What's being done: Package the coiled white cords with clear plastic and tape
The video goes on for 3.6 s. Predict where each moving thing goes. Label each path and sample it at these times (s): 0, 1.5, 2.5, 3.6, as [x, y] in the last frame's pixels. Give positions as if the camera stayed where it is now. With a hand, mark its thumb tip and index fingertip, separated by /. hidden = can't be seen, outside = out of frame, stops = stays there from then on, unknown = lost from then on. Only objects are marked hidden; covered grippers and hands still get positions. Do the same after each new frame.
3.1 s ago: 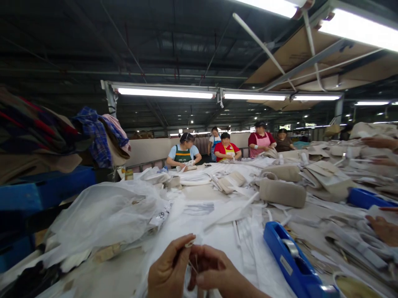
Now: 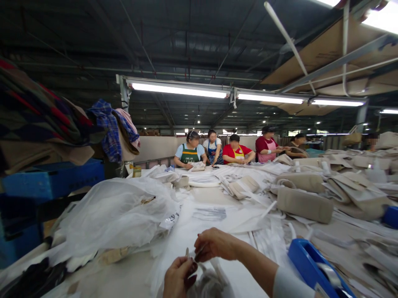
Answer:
coiled white cords in clear plastic: [205, 283] [203, 295] [201, 289] outside
left hand: [194, 257]/[190, 262] [195, 259]/[191, 252] [189, 259]/[190, 261] [201, 277]/[206, 264]

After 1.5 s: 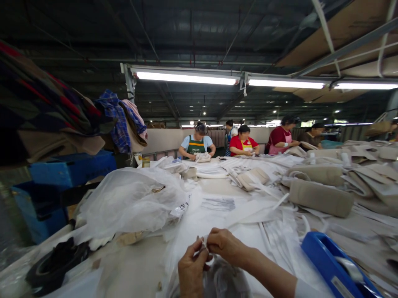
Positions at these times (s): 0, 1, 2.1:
left hand: [208, 246]/[203, 239] [203, 247]/[204, 248] [214, 263]/[219, 251]
right hand: [210, 248]/[208, 256] [212, 251]/[202, 242] unknown

